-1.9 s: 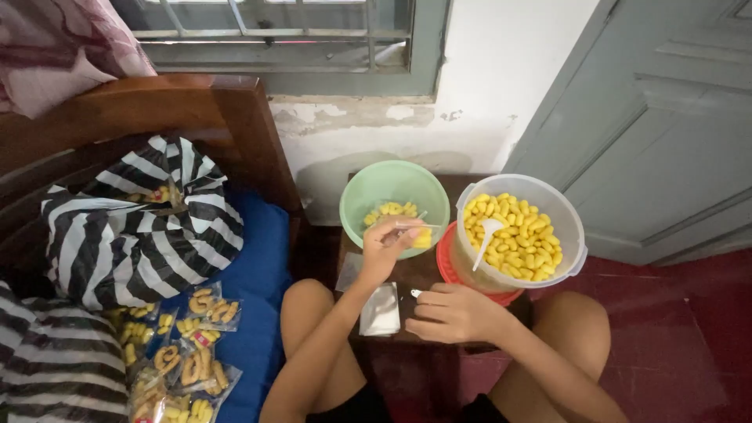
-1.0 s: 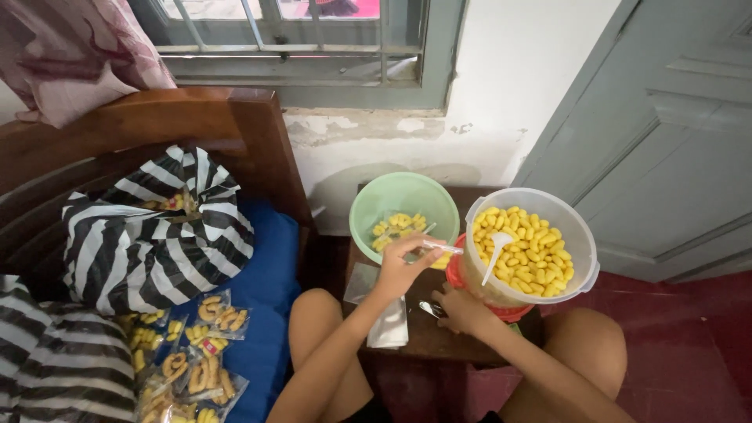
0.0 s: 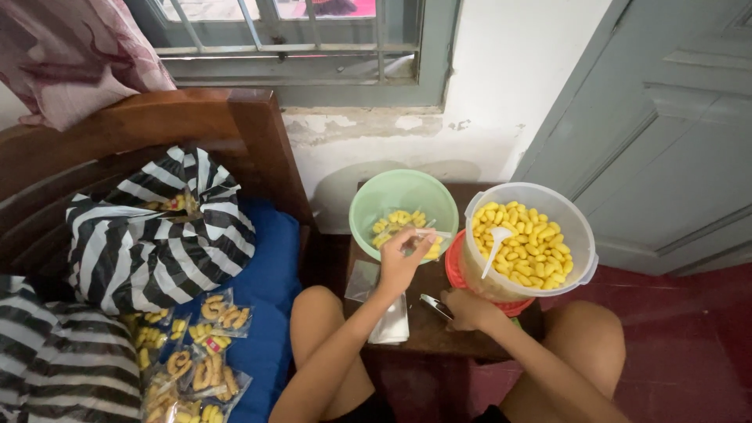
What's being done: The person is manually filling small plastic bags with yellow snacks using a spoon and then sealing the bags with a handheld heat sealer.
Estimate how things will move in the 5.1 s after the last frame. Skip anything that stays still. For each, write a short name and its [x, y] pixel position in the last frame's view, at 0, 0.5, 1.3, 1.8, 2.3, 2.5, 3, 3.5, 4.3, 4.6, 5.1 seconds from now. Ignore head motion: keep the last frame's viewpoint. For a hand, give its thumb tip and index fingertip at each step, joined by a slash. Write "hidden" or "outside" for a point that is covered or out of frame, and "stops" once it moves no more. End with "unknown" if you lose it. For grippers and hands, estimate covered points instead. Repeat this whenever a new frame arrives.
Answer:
small clear bag of yellow snacks: [430, 246] [430, 246] [427, 248] [426, 246] [424, 246] [422, 244] [411, 238] [416, 242] [419, 248] [419, 249] [426, 258]
metal stapler with orange tip: [435, 307] [435, 307] [438, 312] [434, 308] [430, 301] [426, 294] [427, 292] [428, 289] stops
left hand: [437, 239]/[431, 241] [438, 237]/[425, 249] [431, 238]/[427, 237] [430, 238]/[426, 236] [427, 237]/[425, 235] [424, 237]/[422, 234] [416, 225]/[410, 219] [424, 230]/[420, 229] [416, 234]/[418, 226] [414, 235]/[419, 228] [424, 243]/[429, 238]
right hand: [450, 329]/[445, 301] [444, 329]/[440, 298] [433, 319]/[452, 326] [433, 309]/[445, 312] [431, 300]/[438, 306] [429, 298]/[434, 299] [429, 296]/[428, 294] [429, 293]/[426, 291] [429, 292]/[426, 296] [430, 293]/[431, 297] [441, 279]/[449, 300]

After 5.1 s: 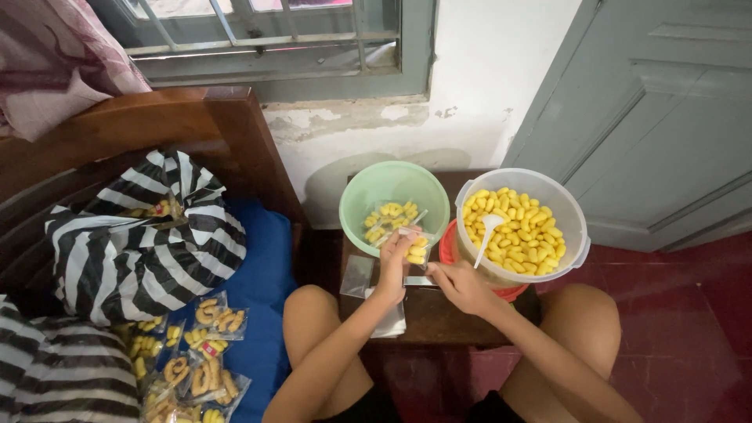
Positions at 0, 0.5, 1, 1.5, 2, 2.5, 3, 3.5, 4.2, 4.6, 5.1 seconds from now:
small clear bag of yellow snacks: [415, 248] [405, 238] [405, 235] [407, 239] [404, 250] [398, 247] [398, 247] [400, 250] [407, 258] [407, 261] [407, 252]
metal stapler with orange tip: [423, 281] [425, 277] [445, 242] [449, 233] [446, 242] [445, 242] [445, 244] [447, 248] [453, 251] stops
left hand: [412, 233]/[416, 227] [402, 223]/[405, 218] [403, 221]/[404, 216] [413, 230]/[412, 225] [414, 247]/[414, 242] [414, 248]/[416, 243] [412, 246]/[411, 242] [419, 249]/[419, 244] [426, 255]/[425, 250] [426, 256]/[428, 253] [419, 247]/[420, 241]
right hand: [430, 269]/[439, 288] [445, 256]/[425, 270] [455, 252]/[433, 227] [452, 255]/[449, 217] [440, 269]/[449, 228] [436, 266]/[449, 233] [428, 269]/[447, 222] [428, 272]/[449, 234] [425, 270]/[447, 243] stops

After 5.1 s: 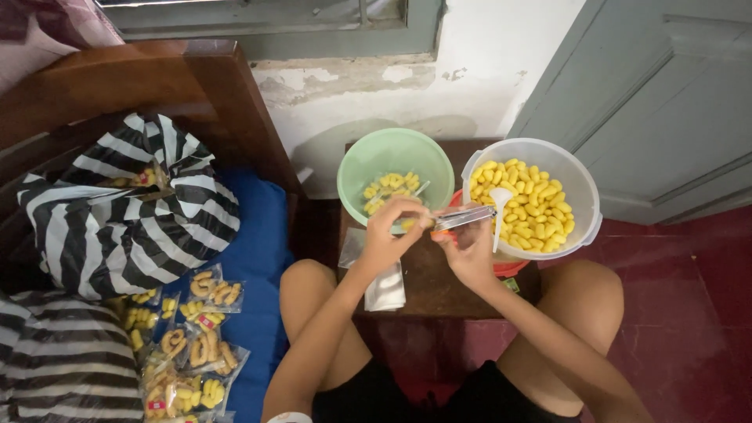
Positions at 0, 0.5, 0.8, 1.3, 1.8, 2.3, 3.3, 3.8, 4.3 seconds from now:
small clear bag of yellow snacks: [411, 223] [415, 228] [415, 230] [412, 231] [414, 234] [415, 238] [418, 236] [421, 227] [399, 208]
metal stapler with orange tip: [463, 220] [462, 221] [460, 222] [455, 223] [461, 225] [463, 226] [463, 226] [466, 224] [426, 290]
left hand: [424, 218]/[426, 212] [421, 216]/[419, 212] [425, 220]/[425, 212] [424, 219]/[425, 208] [426, 221]/[430, 213] [424, 222]/[430, 212] [445, 250]/[442, 213] [437, 248]/[439, 209] [419, 217]/[416, 206]
right hand: [431, 236]/[460, 211] [434, 242]/[466, 208] [432, 246]/[463, 209] [430, 245]/[457, 211] [434, 243]/[461, 214] [432, 241]/[463, 215] [438, 243]/[468, 219] [438, 240]/[467, 217] [417, 297]/[415, 281]

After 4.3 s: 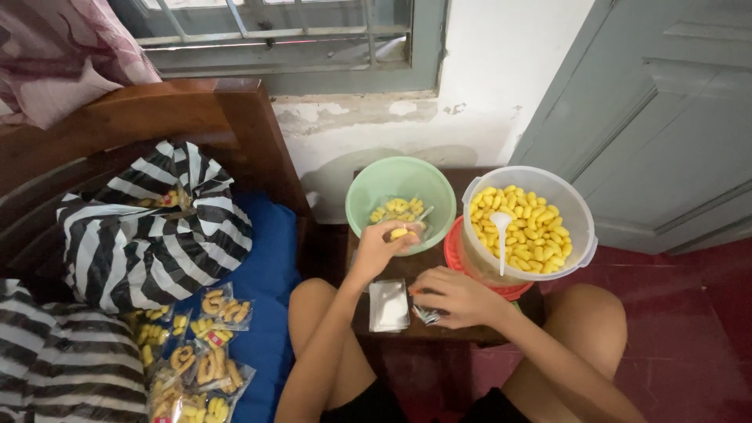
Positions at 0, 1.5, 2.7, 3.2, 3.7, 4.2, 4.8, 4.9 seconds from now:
small clear bag of yellow snacks: [402, 233] [379, 219] [399, 211] [389, 212] stops
metal stapler with orange tip: [425, 310] [428, 290] stops
left hand: [421, 242]/[418, 231] [392, 212]/[387, 208] [409, 226]/[398, 203] [411, 245]/[412, 240] [408, 303]/[393, 297] [391, 292]/[386, 291] [389, 296]/[388, 291] [391, 288]/[389, 286]
right hand: [417, 316]/[415, 301] [447, 306]/[435, 280] [446, 307]/[438, 284] [442, 306]/[434, 283] stops

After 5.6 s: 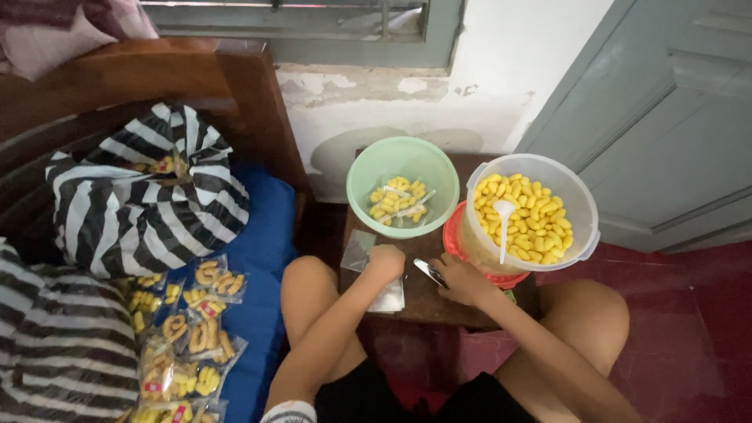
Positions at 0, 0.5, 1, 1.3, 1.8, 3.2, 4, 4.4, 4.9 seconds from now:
small empty clear plastic bag: [389, 293] [419, 276] [417, 278] [414, 275] [419, 272] [429, 238] stops
left hand: [391, 268]/[391, 267] [423, 272]/[416, 270] [418, 275]/[414, 271] [423, 267]/[421, 263] [425, 267]/[426, 263] [426, 215]/[430, 211] [425, 215]/[430, 214] [429, 217]/[435, 224] [427, 215]/[431, 216]
right hand: [442, 290]/[435, 264] [427, 281]/[431, 259] [427, 271]/[423, 247] [426, 266]/[423, 256] [432, 253]/[428, 241] [441, 244]/[440, 243] [444, 240]/[442, 240] [452, 239]/[448, 241] [451, 239]/[447, 233]

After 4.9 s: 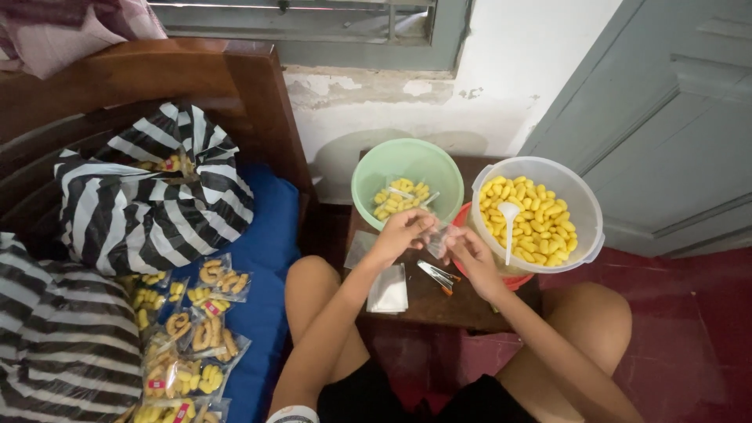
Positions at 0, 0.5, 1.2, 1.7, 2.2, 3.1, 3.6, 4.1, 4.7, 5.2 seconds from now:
left hand: [430, 218]/[434, 218] [433, 220]/[433, 216] [433, 236]/[435, 224] [430, 242]/[430, 231] [428, 238]/[428, 228] [430, 244]/[435, 237] [430, 244]/[436, 236] [433, 248]/[441, 239] stops
right hand: [454, 242]/[449, 236] [448, 243]/[449, 238] [445, 247]/[449, 238] [446, 244]/[448, 239] [442, 248]/[446, 243] [441, 254]/[432, 247] [455, 246]/[449, 244] [451, 250]/[443, 246] [442, 253]/[442, 240] [440, 253]/[447, 238]

